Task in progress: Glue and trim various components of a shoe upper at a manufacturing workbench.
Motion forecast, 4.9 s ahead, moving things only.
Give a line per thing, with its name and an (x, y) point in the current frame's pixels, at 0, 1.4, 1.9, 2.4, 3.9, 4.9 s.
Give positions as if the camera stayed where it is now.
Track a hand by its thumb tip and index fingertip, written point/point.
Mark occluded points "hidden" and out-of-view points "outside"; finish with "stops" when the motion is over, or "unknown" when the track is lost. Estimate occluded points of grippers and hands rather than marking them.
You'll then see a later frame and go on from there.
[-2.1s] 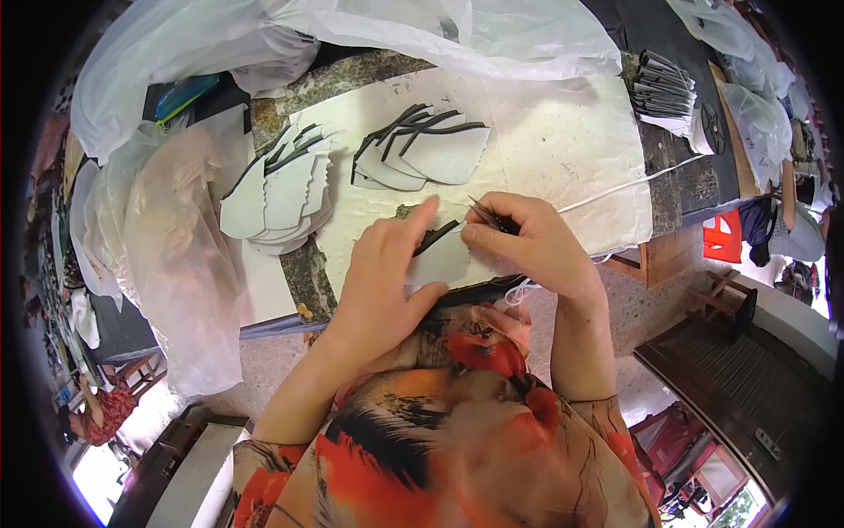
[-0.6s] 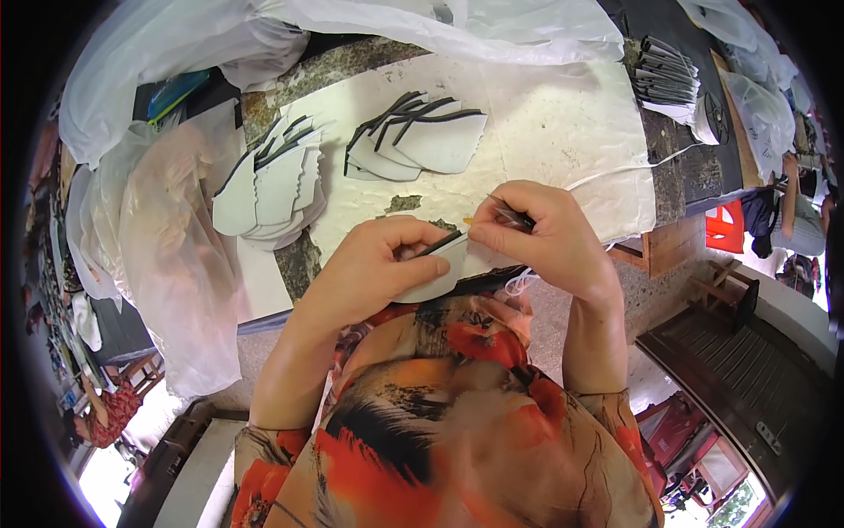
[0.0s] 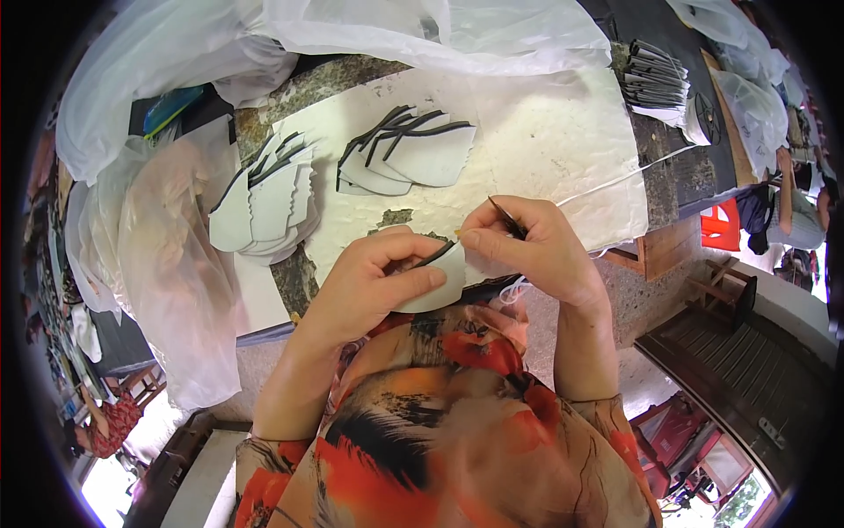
dark thread snips: (508, 219) (433, 246) (447, 240) (491, 215) (538, 190) (470, 233)
grey shoe panel with black edging: (435, 280) (405, 294) (425, 297) (263, 208) stops
grey shoe panel with black edging: (431, 153) (431, 153) (431, 153) (431, 153) (446, 151) (428, 258)
thin white reinforcing tape: (613, 181) (606, 173) (606, 173) (606, 173) (636, 168) (578, 179)
left hand: (441, 280)/(443, 259) (409, 246)/(419, 236) (432, 253)/(441, 247) (244, 188)/(235, 160) (421, 177)/(434, 134) (420, 298)/(423, 260)
right hand: (467, 238)/(472, 241) (455, 256)/(445, 254) (449, 228)/(457, 259) (468, 229)/(451, 224) (500, 185)/(495, 192) (444, 238)/(453, 234)

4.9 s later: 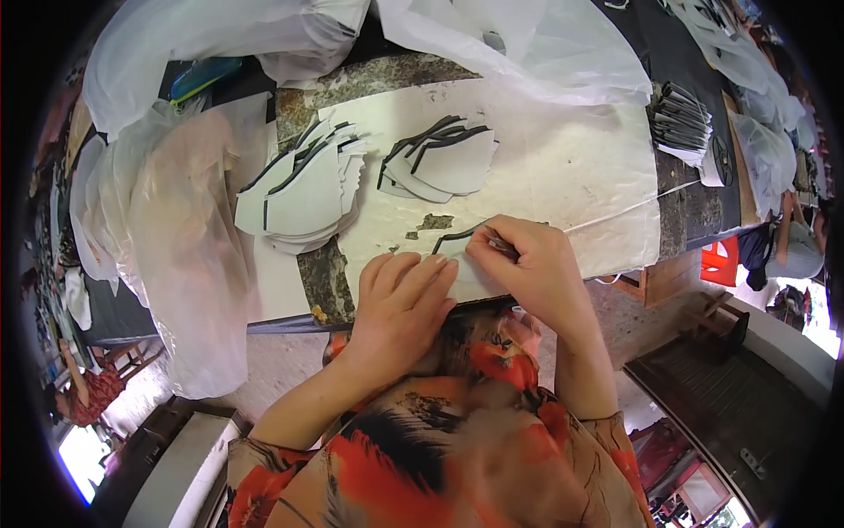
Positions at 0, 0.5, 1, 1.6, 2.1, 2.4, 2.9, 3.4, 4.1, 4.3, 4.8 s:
dark thread snips: (502, 246) (491, 232) (487, 235) (482, 238) (485, 238) (492, 231) (491, 232) (492, 233) (511, 225) (512, 224) (522, 217)
grey shoe panel with black edging: (464, 265) (462, 266) (464, 268) (464, 269) (463, 268) (464, 262) (466, 263) (469, 264) (476, 257) stops
thin white reinforcing tape: (617, 210) (611, 208) (612, 209) (610, 209) (609, 205) (611, 204) (613, 199) (613, 199) (622, 192) stops
right hand: (478, 248)/(486, 245) (474, 237)/(486, 237) (470, 239)/(484, 243) (464, 242)/(477, 244) (470, 243)/(484, 241) (477, 238)/(491, 230) (480, 240)/(493, 229) (482, 243)/(494, 232) (499, 230)/(510, 223) (501, 232)/(512, 226) (507, 222)/(520, 217)

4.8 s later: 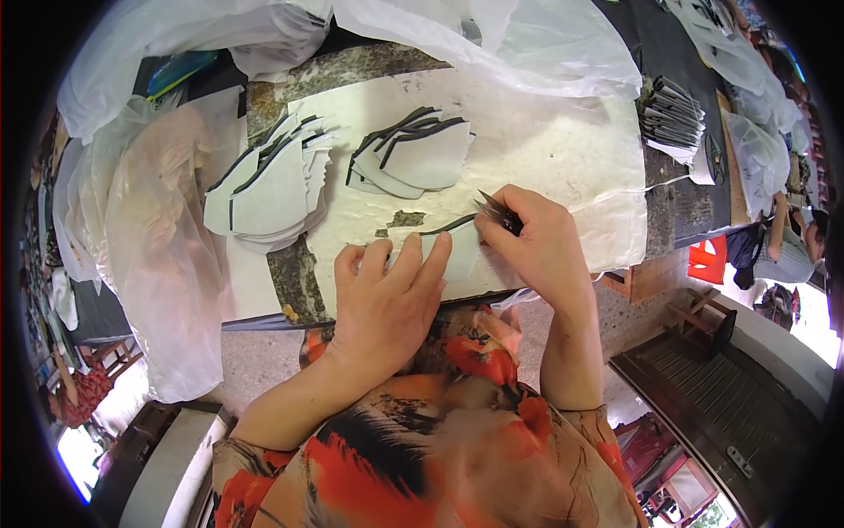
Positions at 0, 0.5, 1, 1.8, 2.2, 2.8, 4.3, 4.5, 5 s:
dark thread snips: (500, 214) (499, 209) (515, 221) (515, 236) (521, 232) (486, 245) (469, 238) stops
grey shoe panel with black edging: (452, 253) (451, 254) (448, 260) (450, 273) (424, 283) (429, 293) stops
thin white reinforcing tape: (613, 193) (622, 202) (626, 207) (632, 216) (616, 214) (627, 206) (630, 215) (624, 213) (629, 208)
left hand: (430, 286)/(445, 239) (431, 284)/(435, 224) (432, 285)/(427, 237) (453, 271)/(454, 246) (454, 266)/(457, 251) (457, 274)/(466, 249) (454, 268)/(451, 232) (447, 262)/(441, 241) (452, 262)/(451, 242)
right hand: (484, 219)/(499, 213) (487, 217)/(501, 207) (489, 233)/(491, 227) (484, 249)/(485, 250) (499, 276)/(486, 254) (490, 252)/(488, 242) (489, 235)/(478, 257) (483, 235)/(471, 257) (484, 229)/(470, 257)

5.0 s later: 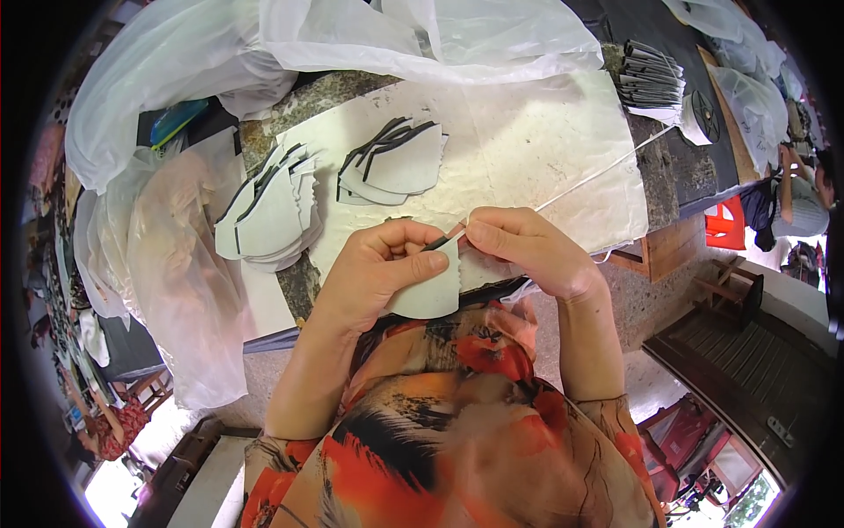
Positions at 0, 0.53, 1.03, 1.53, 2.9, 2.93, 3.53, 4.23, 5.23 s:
dark thread snips: (458, 231) (493, 223) (515, 212) (528, 228) (471, 264) (472, 265) (471, 265) (470, 265) (484, 265)
grey shoe panel with black edging: (427, 286) (428, 284) (432, 280) (421, 256) (438, 293) (438, 293) (436, 292) (434, 289) (400, 274)
thin white reinforcing tape: (595, 174) (596, 185) (596, 185) (596, 185) (596, 185) (596, 185) (596, 185) (596, 185) (573, 190)
left hand: (442, 259)/(442, 241) (442, 255)/(440, 229) (385, 211)/(428, 241) (411, 257)/(412, 232) (453, 283)/(465, 269) (453, 283)/(464, 269) (452, 282)/(461, 269) (449, 278)/(460, 263) (432, 260)/(433, 254)
right hand: (466, 222)/(461, 252) (454, 240)/(450, 240) (470, 221)/(472, 227) (477, 227)/(481, 221) (467, 288)/(454, 247) (467, 288)/(454, 248) (469, 282)/(463, 259) (465, 287)/(455, 249) (456, 280)/(463, 263)

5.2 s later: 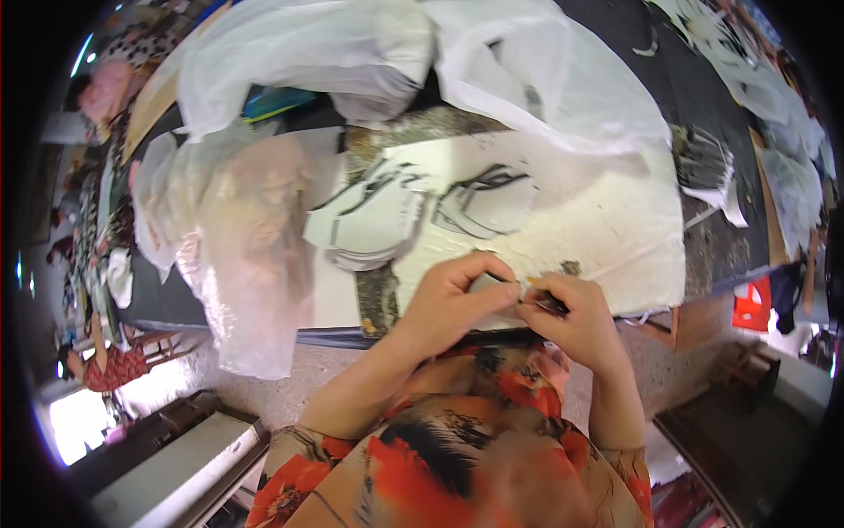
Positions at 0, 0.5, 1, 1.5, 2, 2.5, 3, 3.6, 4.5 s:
dark thread snips: (547, 304) (554, 289) (555, 288) (564, 249) (570, 212) (595, 250) (546, 281) (551, 281) (517, 279)
grey shoe panel with black edging: (493, 293) (347, 226) stops
grey shoe panel with black edging: (500, 206) (500, 206) (500, 206) (500, 206) (513, 215) (527, 238) (510, 285) (510, 285) (482, 300)
thin white reinforcing tape: (635, 251) (628, 251) (649, 249) (644, 267) (653, 208) (652, 208) (650, 235) (651, 259) (615, 259)
left hand: (508, 290)/(508, 285) (329, 212)/(298, 176) (398, 223)/(376, 179) (483, 228)/(482, 185) (484, 231)/(488, 200) (493, 251)/(495, 203) (514, 306)/(514, 270) (497, 284)/(494, 282) (470, 331)/(479, 304)
right hand: (521, 313)/(528, 300) (528, 291)/(527, 287) (530, 287)/(524, 282) (494, 330)/(474, 302) (547, 211)/(547, 192) (558, 240)/(557, 231) (529, 287)/(548, 216) (517, 291)/(518, 276) (497, 285)/(502, 284)

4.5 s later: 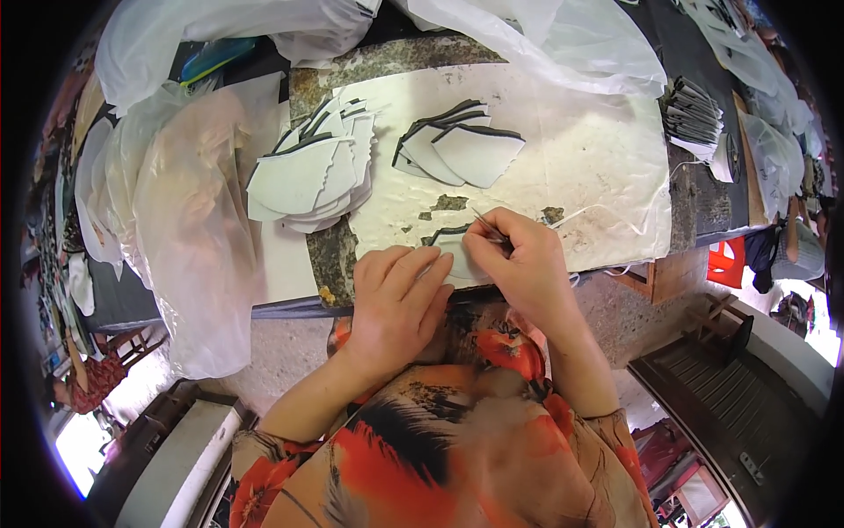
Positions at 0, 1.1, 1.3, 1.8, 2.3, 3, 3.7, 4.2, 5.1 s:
dark thread snips: (493, 231) (474, 236) (480, 236) (490, 233) (504, 224) (534, 205) (529, 203) (537, 215) (528, 236)
grey shoe panel with black edging: (458, 259) (453, 259) (456, 260) (466, 258) (471, 253) (483, 251) (493, 249) (481, 259) (466, 281)
thin white reinforcing tape: (608, 210) (602, 212) (604, 206) (611, 205) (637, 222) (643, 224) (644, 224) (647, 228) (622, 213)
left hand: (443, 292)/(451, 261) (442, 280)/(446, 257) (441, 279)/(446, 258) (441, 277)/(453, 241) (444, 277)/(460, 238) (456, 275)/(489, 226) (455, 269)/(497, 218) (443, 277)/(446, 233) (454, 271)/(450, 211)
right hand: (471, 239)/(476, 237) (463, 239)/(477, 237) (470, 240)/(481, 235) (489, 237)/(495, 234) (503, 229)/(510, 225) (519, 213)/(530, 209) (521, 206)/(530, 209) (515, 223)/(533, 213) (503, 251)/(509, 250)

